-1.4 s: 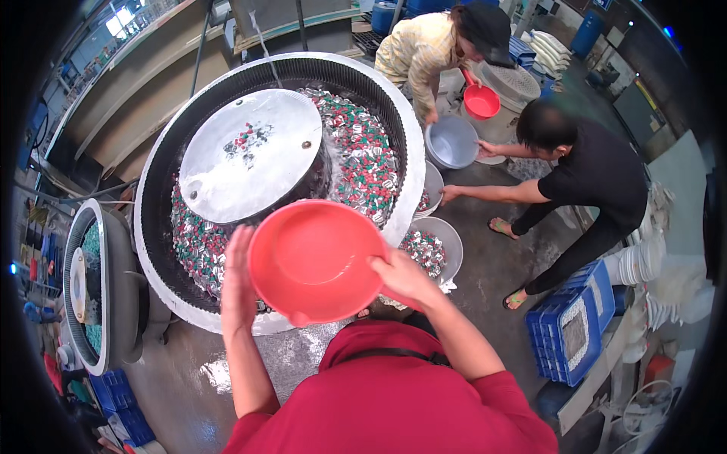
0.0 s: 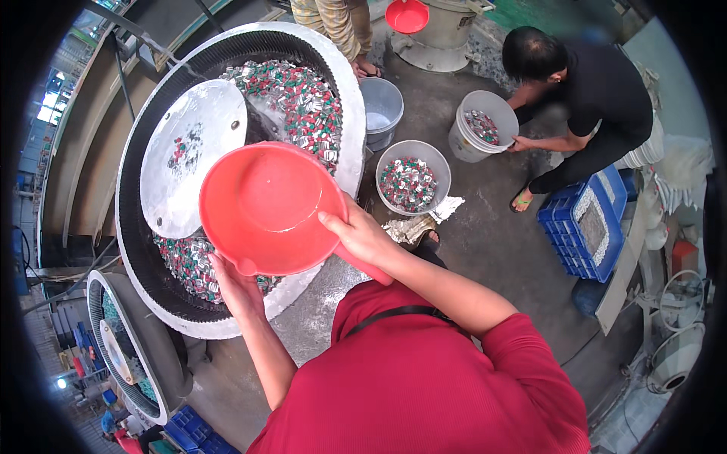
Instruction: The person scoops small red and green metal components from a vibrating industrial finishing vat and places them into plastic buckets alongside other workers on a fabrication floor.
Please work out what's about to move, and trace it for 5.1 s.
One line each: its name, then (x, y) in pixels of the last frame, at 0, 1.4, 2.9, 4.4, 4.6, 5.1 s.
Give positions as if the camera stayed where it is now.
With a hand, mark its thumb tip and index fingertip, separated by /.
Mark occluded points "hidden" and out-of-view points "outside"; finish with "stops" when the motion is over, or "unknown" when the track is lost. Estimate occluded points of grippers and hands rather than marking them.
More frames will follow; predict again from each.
red plastic scoop with handle: (274, 210) (308, 147) (290, 104) (313, 143) (318, 140) (339, 92)
left hand: (208, 257)/(223, 235) (218, 303)/(227, 282) (226, 274)/(221, 286) (288, 152)/(271, 138) (249, 145)/(237, 128) (231, 133)/(221, 121)
right hand: (322, 215)/(327, 184) (346, 158)/(348, 143) (308, 92)/(280, 80) (321, 134)/(322, 143) (327, 132)/(326, 140) (392, 68)/(384, 77)

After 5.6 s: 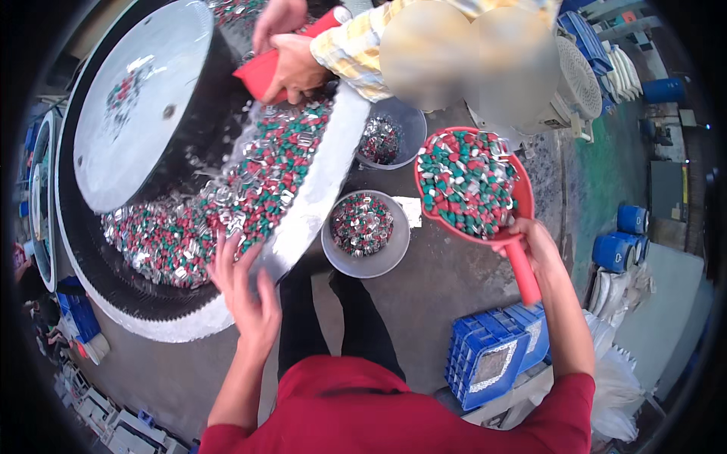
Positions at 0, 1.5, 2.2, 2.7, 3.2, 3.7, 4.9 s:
red plastic scoop with handle: (475, 188) (492, 244) (267, 117) (258, 183) (263, 189) (172, 243) (139, 246)
left hand: (255, 271)/(255, 248) (106, 299)/(97, 281) (166, 257)/(164, 230) (235, 240)/(211, 236) (255, 233)/(231, 206) (156, 279)/(151, 233) (111, 244)/(124, 215)
right hand: (515, 228)/(503, 223) (511, 273)/(512, 245) (303, 118)/(278, 77) (273, 177)/(273, 134) (278, 178)/(284, 140) (234, 231)/(235, 225) (167, 311)/(194, 281)

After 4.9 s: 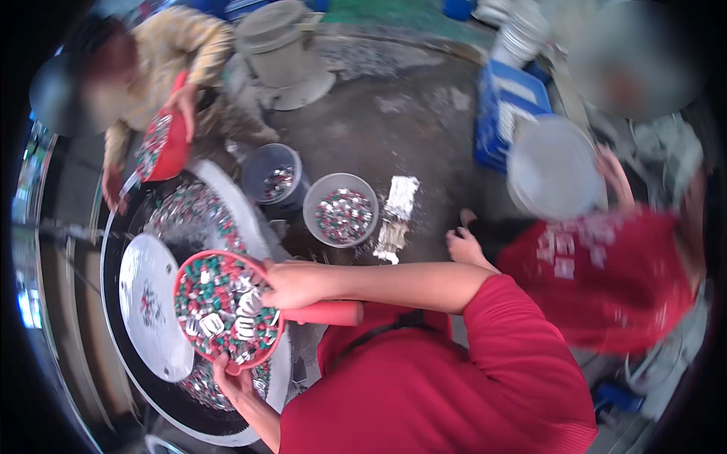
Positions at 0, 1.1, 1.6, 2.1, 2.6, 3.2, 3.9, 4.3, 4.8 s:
red plastic scoop with handle: (229, 310) (345, 314) (369, 269) (379, 230) (348, 196) (359, 192) (210, 238) (233, 209) (265, 257)
left hand: (222, 354)/(215, 334) (330, 359)/(321, 326) (344, 305)/(342, 273) (359, 251)/(358, 235) (346, 273)/(341, 266) (353, 264)/(352, 250) (240, 385)/(238, 386) (240, 382)/(231, 386) (267, 336)/(277, 343)
right hand: (268, 296)/(269, 270) (393, 311)/(378, 276) (408, 285)/(402, 285) (408, 238)/(407, 244) (365, 207)/(351, 192) (380, 201)/(385, 179) (225, 181)/(182, 201) (248, 182)/(212, 195) (268, 234)/(244, 230)

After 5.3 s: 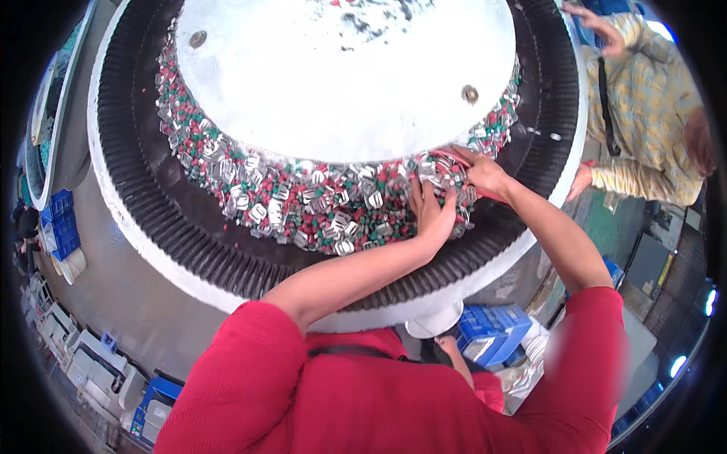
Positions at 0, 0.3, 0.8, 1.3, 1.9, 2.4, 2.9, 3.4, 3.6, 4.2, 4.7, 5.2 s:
red plastic scoop with handle: (448, 182) (419, 201) (384, 233) (477, 313) (443, 268) (436, 242) (506, 321) (423, 226) (446, 184) (387, 197) (391, 193) (396, 203)
left hand: (444, 191)/(424, 179) (330, 184)/(332, 181) (314, 201)/(348, 197) (443, 279)/(473, 279) (435, 232)/(432, 248) (431, 210)/(417, 223) (495, 325)/(502, 306) (191, 133)/(189, 124) (194, 92)/(192, 78) (248, 149)/(238, 151) (374, 183)/(356, 175) (307, 190)/(315, 189)
right hand: (465, 170)/(454, 146) (451, 184)/(440, 167) (431, 215)/(414, 198) (520, 306)/(509, 284) (463, 275)/(460, 275) (438, 261)/(433, 266) (511, 313)/(511, 299) (479, 245)/(464, 204) (481, 217)/(471, 173) (413, 220)/(432, 173) (418, 200)/(430, 170) (443, 192)/(429, 176)

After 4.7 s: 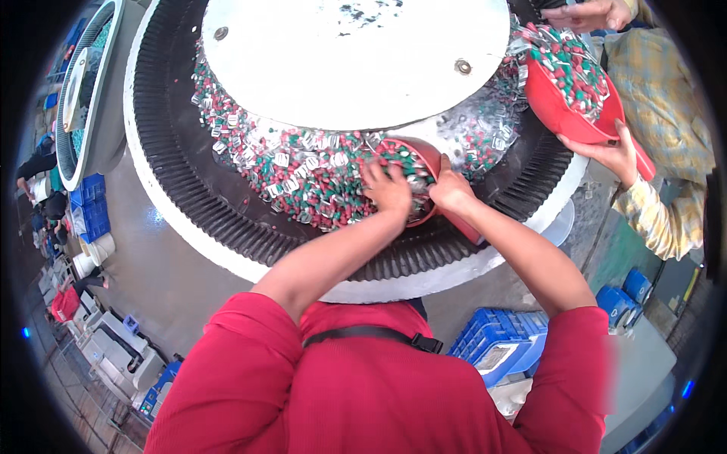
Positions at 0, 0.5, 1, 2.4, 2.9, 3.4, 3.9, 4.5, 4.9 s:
red plastic scoop with handle: (409, 176) (414, 187) (406, 242) (474, 257) (523, 350) (428, 195) (471, 159) (399, 166) (412, 168)
left hand: (392, 165)/(375, 158) (325, 168)/(335, 170) (325, 193)/(377, 193) (468, 233)/(450, 242) (497, 359)/(520, 321) (209, 93)/(213, 86) (234, 90)/(225, 78) (322, 157)/(307, 159) (407, 166)/(382, 167)
right hand: (435, 184)/(448, 155) (460, 175)/(447, 160) (489, 243)/(474, 197) (474, 275)/(470, 277) (550, 348)/(564, 330) (490, 243)/(496, 186) (486, 180)/(492, 135) (423, 187)/(432, 142) (448, 171)/(451, 136)

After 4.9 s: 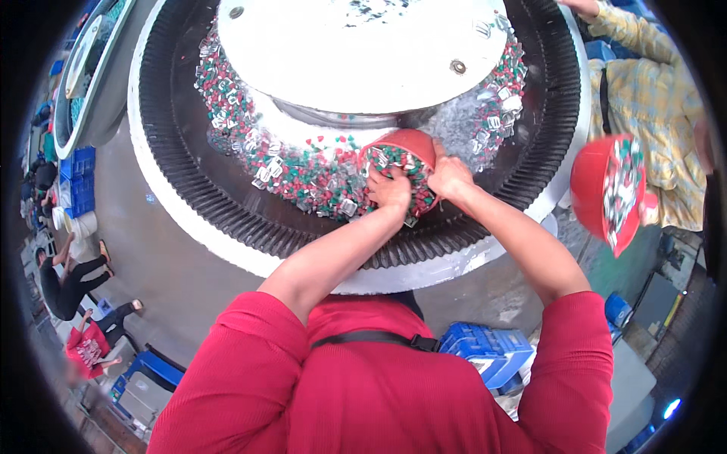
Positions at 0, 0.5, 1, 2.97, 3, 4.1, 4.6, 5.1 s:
red plastic scoop with handle: (402, 166) (379, 197) (356, 192) (494, 359) (491, 356) (460, 168) (355, 182) (349, 185)
left hand: (397, 164)/(372, 163) (294, 151)/(309, 154) (264, 139)/(315, 138) (457, 381)/(488, 322) (445, 380)/(480, 316) (248, 59)/(245, 52) (273, 126)/(267, 121) (370, 166)/(353, 156)
right hand: (438, 172)/(443, 138) (431, 190)/(423, 186) (436, 216)/(424, 206) (520, 366)/(542, 347) (517, 363)/(541, 342) (465, 188)/(488, 143) (381, 194)/(408, 165) (384, 190)/(378, 191)

